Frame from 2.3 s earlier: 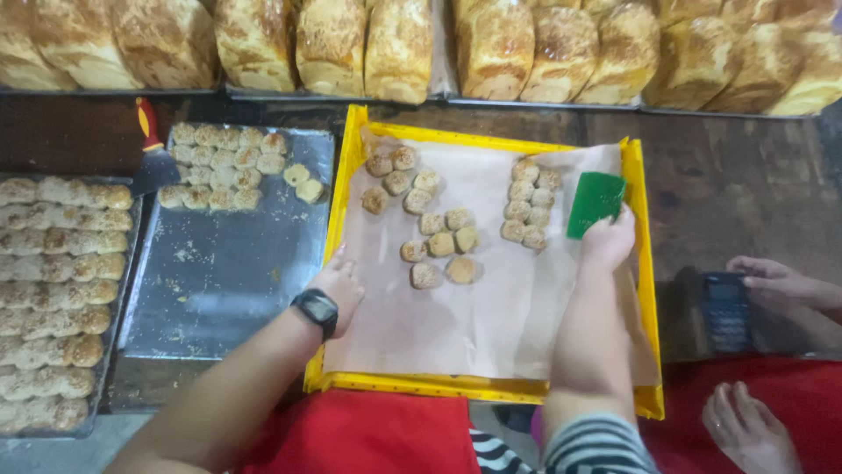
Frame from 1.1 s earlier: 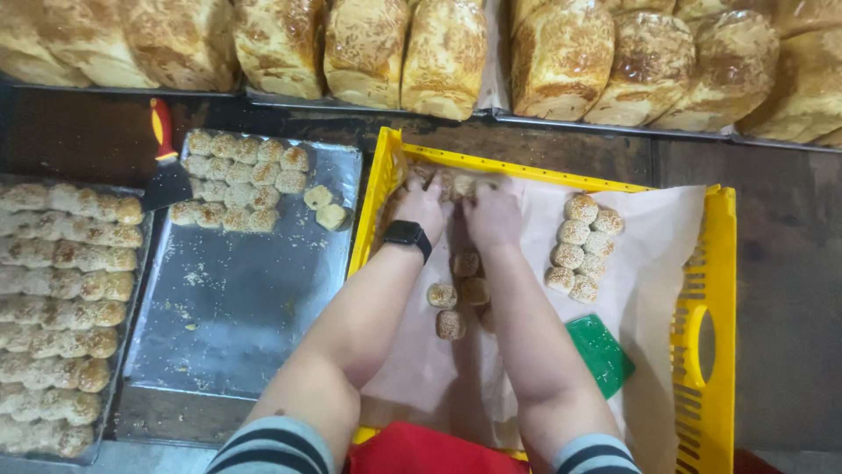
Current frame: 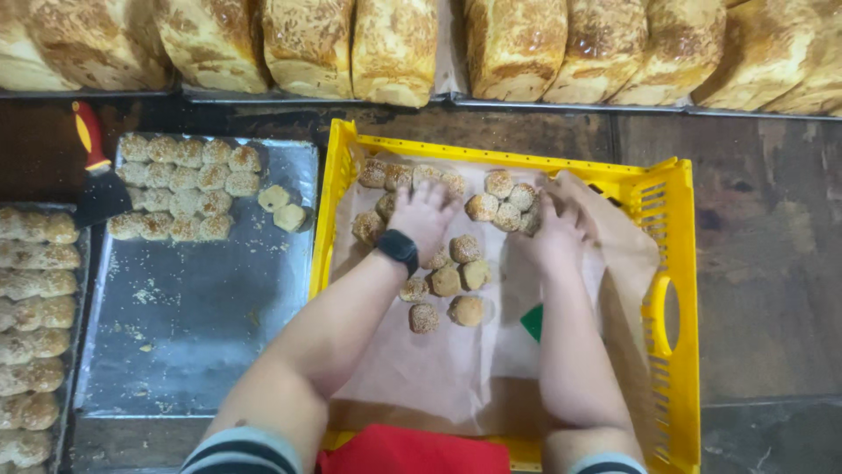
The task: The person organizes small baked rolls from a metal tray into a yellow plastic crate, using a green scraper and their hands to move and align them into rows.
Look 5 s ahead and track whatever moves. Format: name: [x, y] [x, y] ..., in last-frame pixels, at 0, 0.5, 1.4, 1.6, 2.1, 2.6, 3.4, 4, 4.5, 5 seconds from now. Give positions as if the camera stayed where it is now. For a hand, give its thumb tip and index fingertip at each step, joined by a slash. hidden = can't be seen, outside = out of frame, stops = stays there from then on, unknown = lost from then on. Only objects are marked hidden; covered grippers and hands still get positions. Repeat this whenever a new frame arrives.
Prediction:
small sesame roll: [445, 280] [445, 280] [459, 278] [475, 269] stops
small sesame roll: [475, 274] [475, 274] [475, 274] [475, 274] [475, 274] [475, 274] [475, 274] [475, 274] [578, 237] [604, 211]
small sesame roll: [464, 248] [471, 255] [483, 271] [512, 264] [587, 244] [587, 244] [590, 249] [582, 193] [572, 194] [572, 194]
left hand: [439, 225]/[454, 193] [475, 244]/[483, 199] [413, 227]/[423, 199] [420, 193]/[430, 174] [445, 207]/[460, 185] [442, 222]/[421, 177] [477, 239]/[481, 205] [362, 242]/[357, 194] [355, 232]/[356, 190] [393, 235]/[396, 217]
right hand: [510, 241]/[542, 186] [518, 238]/[558, 189] [470, 294]/[472, 264] [546, 237]/[554, 230] [482, 195]/[490, 167] [530, 212]/[549, 189] [580, 261]/[593, 237] [572, 208]/[588, 180] [573, 239]/[596, 234] [596, 208]/[616, 199]

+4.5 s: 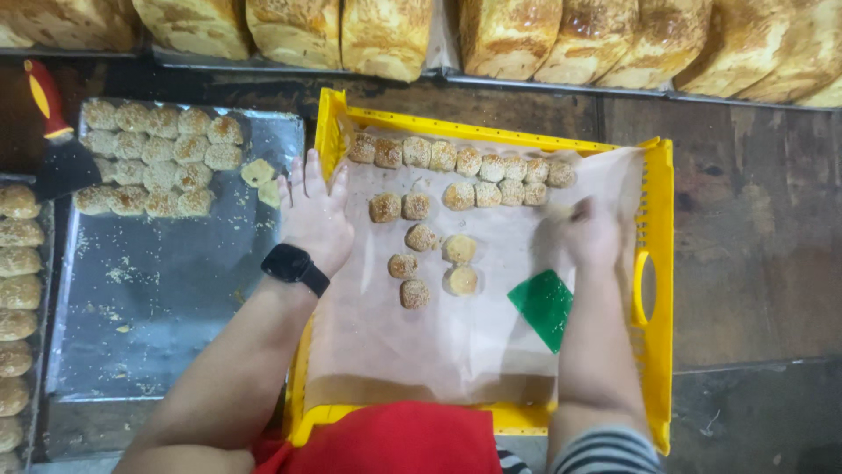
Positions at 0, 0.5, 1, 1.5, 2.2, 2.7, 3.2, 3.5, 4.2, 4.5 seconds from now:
small sesame roll: [403, 266] [403, 266] [403, 266] [403, 266] [403, 266] [403, 266] [403, 266] [403, 266] [400, 263] [449, 248]
small sesame roll: [460, 280] [460, 280] [460, 280] [460, 280] [460, 280] [460, 280] [460, 280] [455, 285] [551, 202] [556, 198]
small sesame roll: [459, 249] [459, 249] [455, 224] [450, 198] [442, 186] [459, 187] stops
small sesame roll: [563, 215] [585, 191] [580, 184] stops
small sesame roll: [421, 238] [421, 238] [415, 238] [406, 184] [422, 184] [435, 185] stops
small sesame roll: [384, 207] [384, 207] [384, 207] [384, 207] [384, 207] [384, 207] [347, 170] stops
left hand: [341, 210]/[340, 165] [379, 213]/[381, 195] [397, 197]/[403, 182] [390, 199]/[391, 170] [411, 205]/[422, 183] [419, 196]/[427, 187] [374, 183]/[369, 155] [401, 199]/[390, 162] [402, 284]/[407, 274] [400, 271]/[395, 245]
right hand: [554, 218]/[576, 214] [576, 188]/[595, 180] [438, 260]/[421, 233] [432, 226]/[435, 214] [436, 216]/[431, 192] [458, 202]/[483, 185] [497, 213]/[535, 200] [456, 297]/[450, 274] [548, 205]/[563, 192] [549, 206]/[561, 198]

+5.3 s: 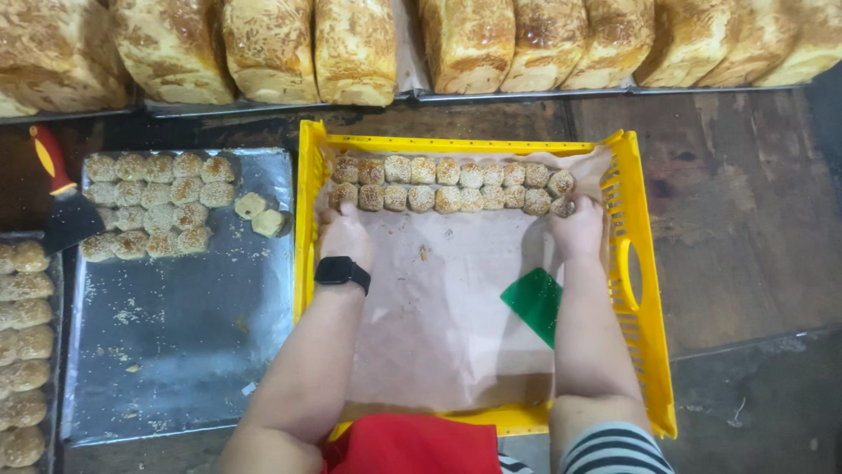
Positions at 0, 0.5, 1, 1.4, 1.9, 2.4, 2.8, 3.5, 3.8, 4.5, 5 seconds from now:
green plastic scraper: [534, 304] [534, 304] [534, 304] [534, 304] [510, 319] [156, 283] [150, 242] [222, 225] [196, 257] [434, 334] [439, 326]
small sesame roll: [329, 217] [331, 220] [332, 219] [333, 212] [316, 240] stops
small sesame roll: [562, 207] [575, 186] [576, 175] [573, 203] [555, 210] stops
handful of sesame rolls: [259, 215] [259, 215] [259, 215] [259, 215] [259, 215] [259, 215] [259, 215] [240, 221] [221, 237] [432, 339] [406, 297]
left hand: [350, 222]/[344, 208] [354, 231]/[343, 199] [353, 231]/[343, 201] [348, 197]/[342, 206] [165, 247]/[108, 210] [146, 276]/[101, 219] [134, 261]/[117, 162] [236, 269]/[234, 194] [228, 279]/[225, 219] [425, 298]/[428, 293] [384, 279]/[382, 275]
right hand: [548, 216]/[570, 198] [559, 195]/[583, 174] [558, 186]/[569, 163] [558, 215]/[583, 191] [526, 306]/[546, 273] [303, 255]/[309, 234] [271, 221]/[285, 209] [284, 237]/[296, 217] [266, 261]/[274, 231] [456, 323]/[465, 303] [432, 341]/[443, 320]

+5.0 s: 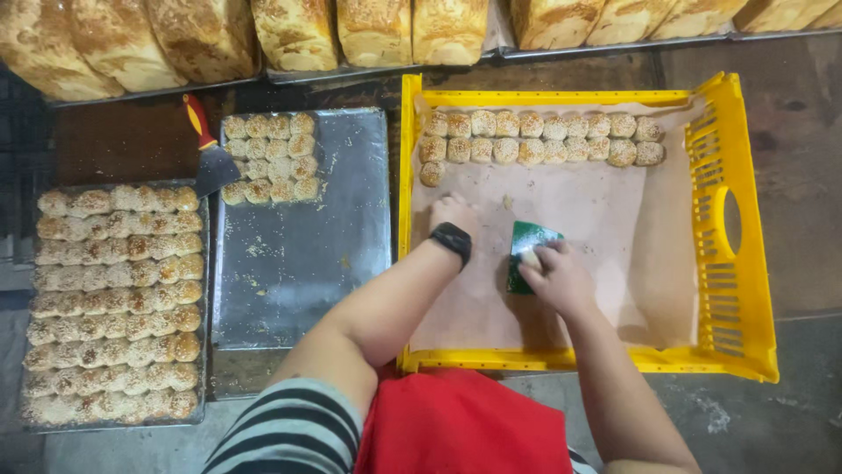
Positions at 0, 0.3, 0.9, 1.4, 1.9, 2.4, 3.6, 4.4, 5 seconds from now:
green plastic scraper: [531, 254] [538, 259] [538, 259] [538, 259] [538, 259] [537, 243] [362, 140] [375, 188] [386, 227]
handful of sesame rolls: [500, 230] [486, 210] [505, 174] [512, 176] [506, 172] [515, 171] stops
block of sesame rolls: [291, 158] [291, 158] [291, 158] [291, 158] [291, 158] [291, 158] [318, 145] [348, 217] [351, 216]
left hand: [476, 219]/[472, 217] [466, 207]/[463, 203] [491, 182]/[488, 183] [486, 179]/[483, 176] [487, 201]/[496, 181] [308, 169]/[286, 131] [283, 139]/[251, 120] [329, 236]/[336, 185] [344, 202]/[335, 159]
right hand: [524, 268]/[534, 252] [490, 213]/[498, 203] [518, 189]/[530, 165] [547, 188]/[573, 173] [538, 178]/[564, 149] [532, 263]/[560, 243] [368, 164]/[379, 144] [388, 231]/[391, 208] [380, 224]/[383, 202]

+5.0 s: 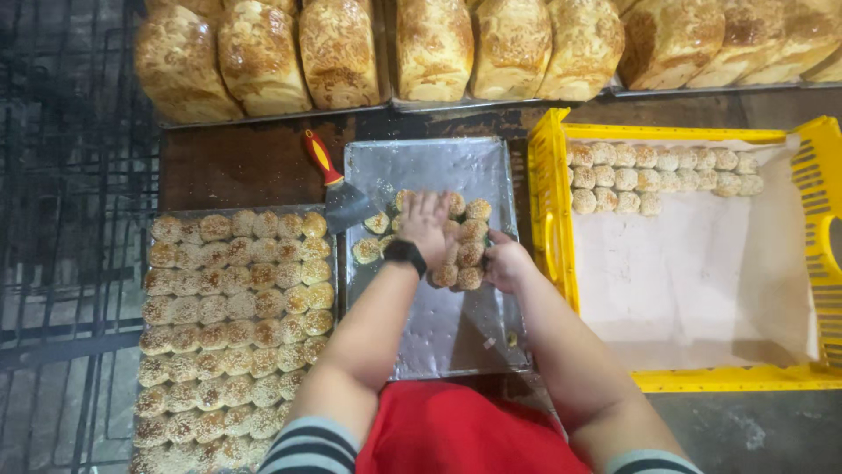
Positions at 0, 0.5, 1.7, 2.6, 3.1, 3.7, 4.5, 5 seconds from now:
green plastic scraper: [488, 253] hidden [703, 243] [694, 246] [685, 245] [755, 295] [713, 288] [499, 189]
block of sesame rolls: [460, 242] [497, 256] [706, 214] [700, 217] [690, 216] [714, 218] [700, 216] [700, 216]
left hand: [458, 229]/[447, 187] [507, 230]/[506, 196] [678, 263]/[683, 247] [673, 244]/[669, 213] [664, 235]/[667, 206] [694, 240]/[696, 207] [659, 220]/[653, 188] [434, 232]/[409, 188]
right hand: [485, 251]/[480, 229] [519, 258]/[502, 230] [727, 265]/[732, 254] [708, 249]/[726, 245] [722, 240]/[724, 235] [803, 290]/[789, 279] [737, 295]/[746, 289] [511, 203]/[504, 195]

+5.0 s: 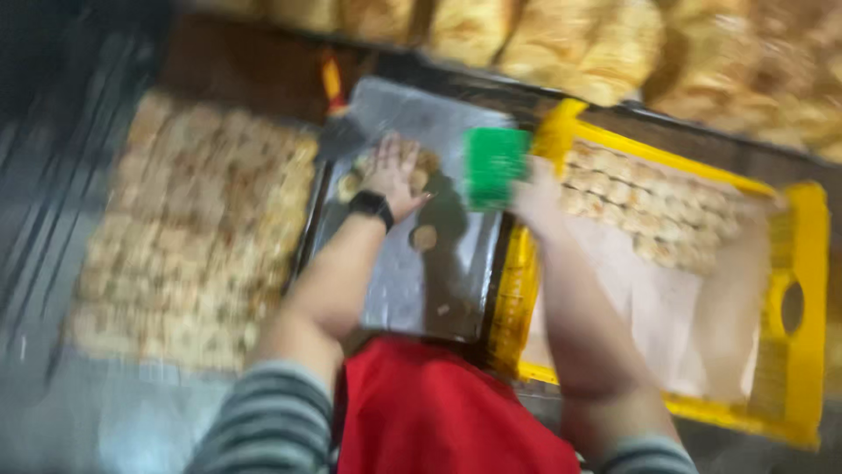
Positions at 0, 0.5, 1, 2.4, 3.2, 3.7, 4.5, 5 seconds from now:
green plastic scraper: [496, 167] [419, 178] [530, 209] [656, 333] [646, 327] [655, 269] [456, 238] [456, 238]
clump of four sesame rolls: [408, 169] [421, 185] [546, 208] [733, 247] [715, 243] stops
pair of sesame rolls: [351, 186] [351, 186] [351, 186] [351, 186] [351, 186] [342, 191] [345, 221] [347, 239]
small sesame roll: [424, 238] [424, 238] [424, 238] [424, 238] [424, 238] [424, 238] [384, 208] [388, 259]
small sesame roll: [359, 172] [359, 172] [359, 172] [359, 172] [359, 172] [359, 172] [362, 212] [361, 277]
left hand: [422, 199]/[407, 148] [431, 205]/[423, 169] [553, 249]/[562, 202] [546, 244]/[548, 223] [551, 198]/[532, 200] [395, 211]/[369, 173] [349, 220]/[347, 194] [361, 267]/[361, 230]
right hand: [504, 183]/[499, 174] [432, 204]/[434, 188] [549, 240]/[543, 218] [715, 261]/[731, 245] [663, 337]/[681, 312] [699, 273]/[689, 259] [365, 230]/[386, 194] [390, 299]/[377, 269]

